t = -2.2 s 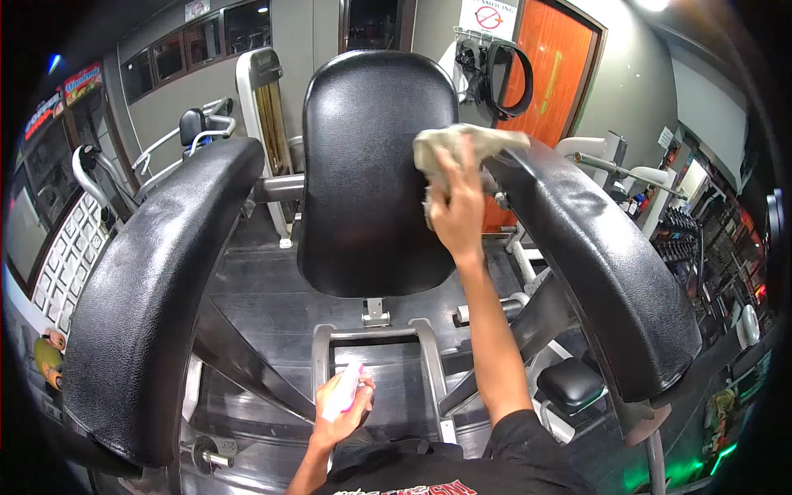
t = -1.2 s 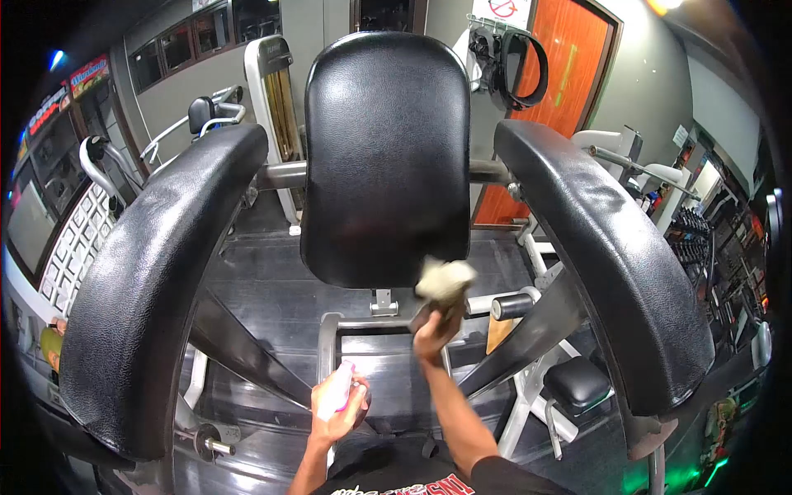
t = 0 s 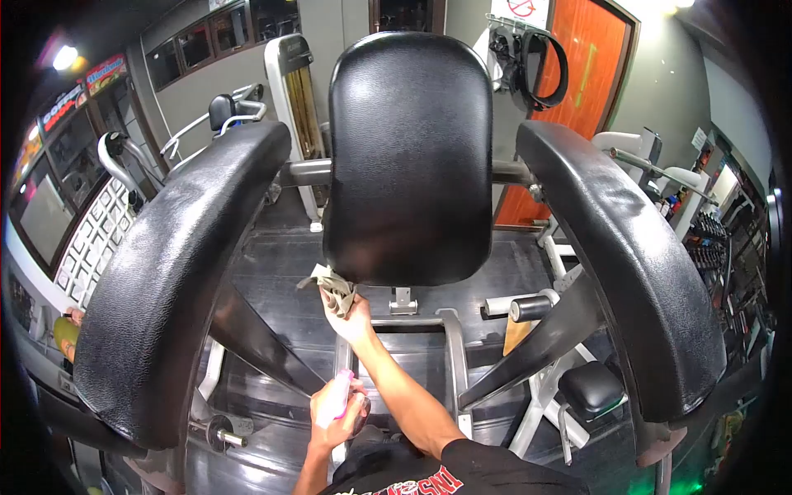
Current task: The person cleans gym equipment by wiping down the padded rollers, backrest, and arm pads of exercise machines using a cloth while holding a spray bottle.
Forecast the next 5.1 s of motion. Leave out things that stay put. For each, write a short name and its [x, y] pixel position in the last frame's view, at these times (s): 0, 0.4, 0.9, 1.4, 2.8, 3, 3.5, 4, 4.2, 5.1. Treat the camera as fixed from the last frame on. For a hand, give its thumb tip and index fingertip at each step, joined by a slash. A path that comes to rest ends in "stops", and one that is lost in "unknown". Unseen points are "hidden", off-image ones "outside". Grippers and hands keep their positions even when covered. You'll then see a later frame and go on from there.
beige cleaning cloth: [332, 288] [366, 290] [472, 124] [448, 238] [440, 25] [346, 38] [429, 34] [507, 120] [503, 215] [363, 301]
spray bottle with pink nozzle: [337, 398] [329, 398] [338, 396] [337, 393] [331, 382] [332, 373] [326, 356] [339, 359] [352, 359] [315, 364]
left hand: [359, 396]/[358, 381] [350, 395]/[349, 384] [361, 393]/[363, 384] [360, 389]/[361, 381] [354, 379]/[352, 368] [352, 371]/[351, 361] [349, 354]/[350, 344] [360, 358]/[361, 347] [374, 361]/[374, 346] [337, 360]/[335, 348]
right hand: [349, 287]/[337, 277] [392, 287]/[381, 278] [443, 174]/[446, 136] [437, 258]/[426, 230] [442, 29]/[444, 22] [350, 44]/[345, 37] [416, 29]/[425, 35] [502, 130]/[497, 121] [501, 220]/[504, 209] [376, 293]/[362, 287]

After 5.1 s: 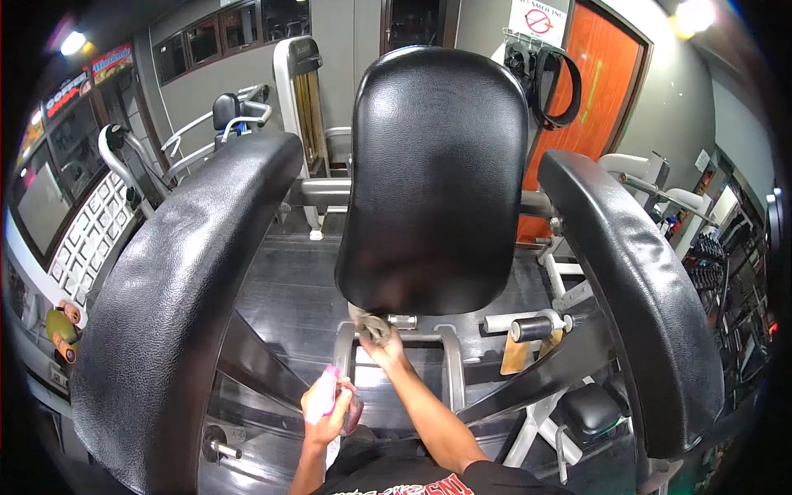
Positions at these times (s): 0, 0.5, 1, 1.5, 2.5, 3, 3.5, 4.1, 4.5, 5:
beige cleaning cloth: [370, 324] [321, 243] [340, 123] [358, 49] [529, 88] [552, 188] [372, 119] [380, 149] [424, 171] [463, 353]
spray bottle with pink nozzle: [325, 396] [305, 384] [297, 385] [313, 375] [323, 377] [337, 387] [343, 390] [335, 390] [322, 395] [356, 399]
left hand: [348, 392]/[347, 380] [328, 380]/[327, 370] [319, 380]/[316, 368] [338, 373]/[336, 361] [349, 379]/[348, 367] [360, 390]/[361, 376] [366, 392]/[366, 378] [359, 393]/[360, 381] [348, 396]/[348, 383] [387, 403]/[390, 385]
right hand: [384, 316]/[370, 310] [335, 243]/[325, 232] [351, 115]/[343, 102] [383, 37]/[373, 19] [530, 97]/[530, 86] [550, 196]/[552, 181] [373, 148]/[349, 132] [402, 181]/[380, 168] [415, 212]/[397, 187] [479, 353]/[482, 340]

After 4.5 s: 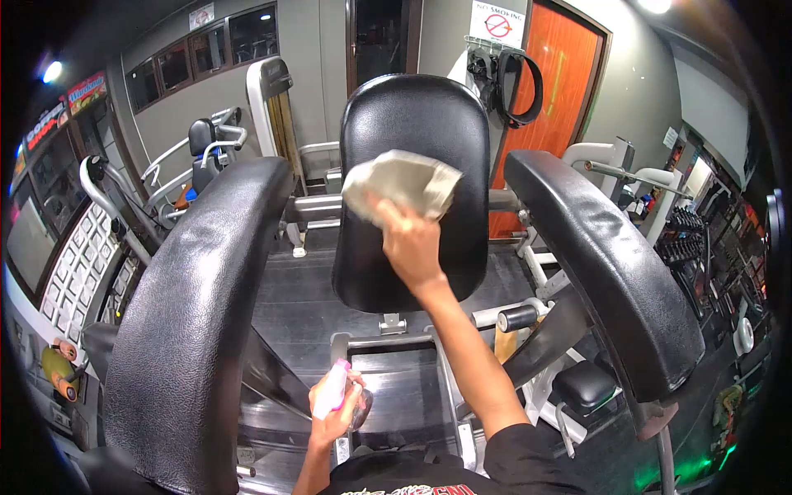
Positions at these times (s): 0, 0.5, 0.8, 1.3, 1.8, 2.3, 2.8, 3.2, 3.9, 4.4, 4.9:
beige cleaning cloth: [402, 183] [454, 342] [493, 379] [521, 403] [570, 392] [653, 347] [546, 202] [518, 155] [566, 166] [497, 163] [555, 155]
spray bottle with pink nozzle: [334, 390] [366, 385] [429, 383] [521, 353] [484, 265] [470, 273] [449, 298] [448, 303] [451, 309] [475, 319] [464, 320]
left hand: [358, 387]/[356, 375] [394, 385]/[395, 369] [466, 390]/[469, 370] [549, 362]/[551, 355] [511, 261]/[508, 256] [495, 273]/[494, 264] [470, 303]/[473, 296] [467, 309]/[469, 305] [469, 321]/[471, 314] [489, 333]/[494, 325] [480, 334]/[484, 326]
right hand: [398, 219]/[381, 199] [469, 339]/[470, 328] [506, 378]/[502, 366] [533, 406]/[530, 393] [556, 415]/[581, 406] [617, 365]/[633, 339] [529, 221]/[529, 203] [502, 167]/[502, 155] [564, 162]/[568, 161] [509, 162]/[502, 157] [569, 157]/[577, 149]

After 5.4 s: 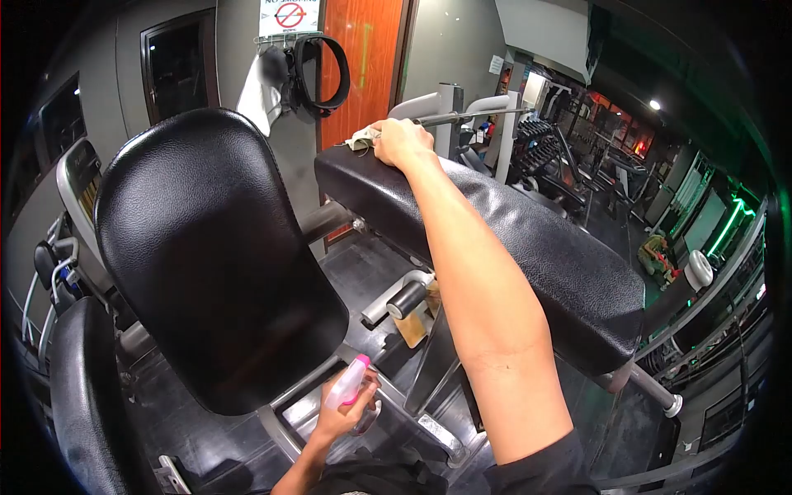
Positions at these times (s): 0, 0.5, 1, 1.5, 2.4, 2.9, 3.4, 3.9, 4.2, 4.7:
beige cleaning cloth: [365, 137] [353, 189] [393, 148] [427, 218] [386, 206] [470, 188] [511, 184] [535, 247] [540, 252] [565, 244]
spray bottle with pink nozzle: [353, 384] [351, 381] [359, 379] [363, 383] [359, 382] [338, 386] [346, 397] [358, 402] [372, 411] [377, 420]
left hand: [376, 387]/[375, 378] [375, 384]/[376, 374] [383, 383]/[383, 372] [387, 390]/[389, 380] [382, 388]/[384, 377] [360, 389]/[360, 379] [367, 399]/[370, 389] [383, 409]/[386, 399] [400, 418]/[404, 406] [408, 426]/[411, 413]
right hand: [378, 145]/[381, 128] [378, 177]/[370, 169] [417, 139]/[424, 139] [447, 151]/[435, 141] [409, 216]/[394, 206] [470, 193]/[478, 180] [520, 172]/[500, 156] [565, 218]/[517, 180] [553, 269]/[542, 235] [585, 266]/[564, 229]

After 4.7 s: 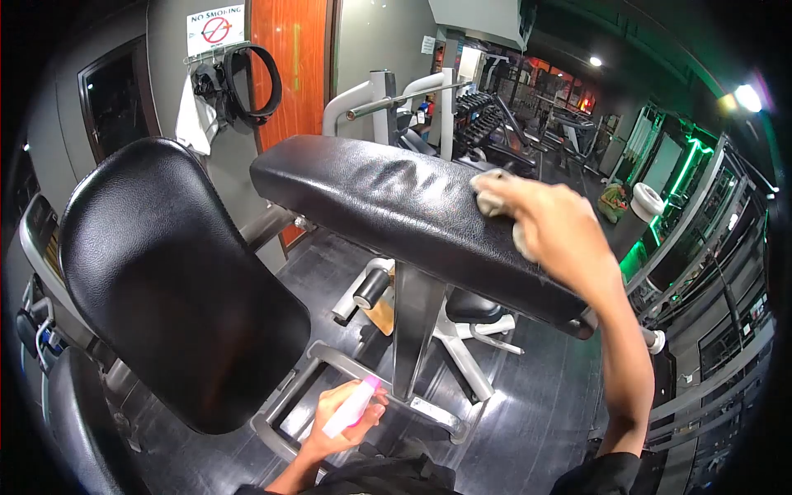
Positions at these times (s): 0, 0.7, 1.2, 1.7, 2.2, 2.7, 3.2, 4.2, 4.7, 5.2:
beige cleaning cloth: [497, 200] [531, 240] [544, 200] [551, 281] [498, 293] [332, 211] [271, 181] [578, 363] [397, 351] [323, 248]
spray bottle with pink nozzle: [353, 407] [351, 405] [350, 404] [340, 395] [328, 392] [314, 398] [320, 403] [401, 437] [340, 446] [302, 429]
left hand: [384, 408]/[383, 395] [382, 408]/[382, 395] [377, 410]/[379, 397] [369, 399]/[370, 388] [357, 393]/[355, 384] [340, 396]/[337, 385] [344, 400]/[341, 388] [425, 431]/[423, 421] [363, 433]/[356, 421] [322, 416]/[314, 404]
right hand: [523, 219]/[493, 186] [557, 264]/[525, 225] [553, 193]/[536, 172] [578, 296]/[554, 254] [489, 322]/[474, 293] [301, 236]/[293, 211] [258, 213]/[252, 191] [584, 374]/[583, 350] [411, 326]/[391, 324] [339, 233]/[322, 228]

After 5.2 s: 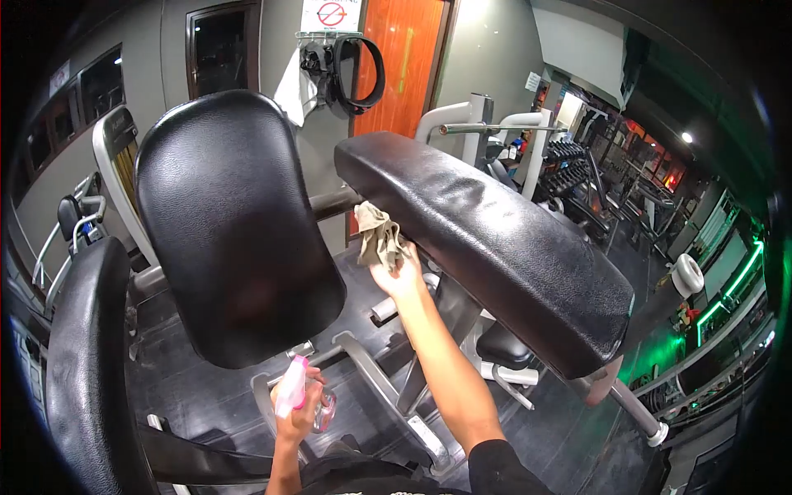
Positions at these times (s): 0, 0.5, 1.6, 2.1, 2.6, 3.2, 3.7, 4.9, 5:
beige cleaning cloth: [380, 238] [499, 360] [444, 304] [418, 330] [431, 314] [445, 297] [401, 334] [474, 329] [463, 341]
spray bottle with pink nozzle: [295, 389] [347, 411] [342, 407] [337, 377] [327, 375] [319, 376] [326, 376] stops
left hand: [318, 385]/[316, 372] [372, 412]/[371, 402] [367, 408]/[366, 396] [362, 381]/[360, 371] [350, 379]/[350, 368] [341, 380]/[340, 369] [348, 381]/[348, 370] stops
right hand: [398, 229]/[385, 220] [532, 365]/[506, 346] [441, 321]/[429, 302] [417, 349]/[407, 332] [414, 337]/[411, 319] [427, 320]/[425, 308] [403, 356]/[399, 348] [467, 336]/[481, 320] [454, 355]/[465, 337]

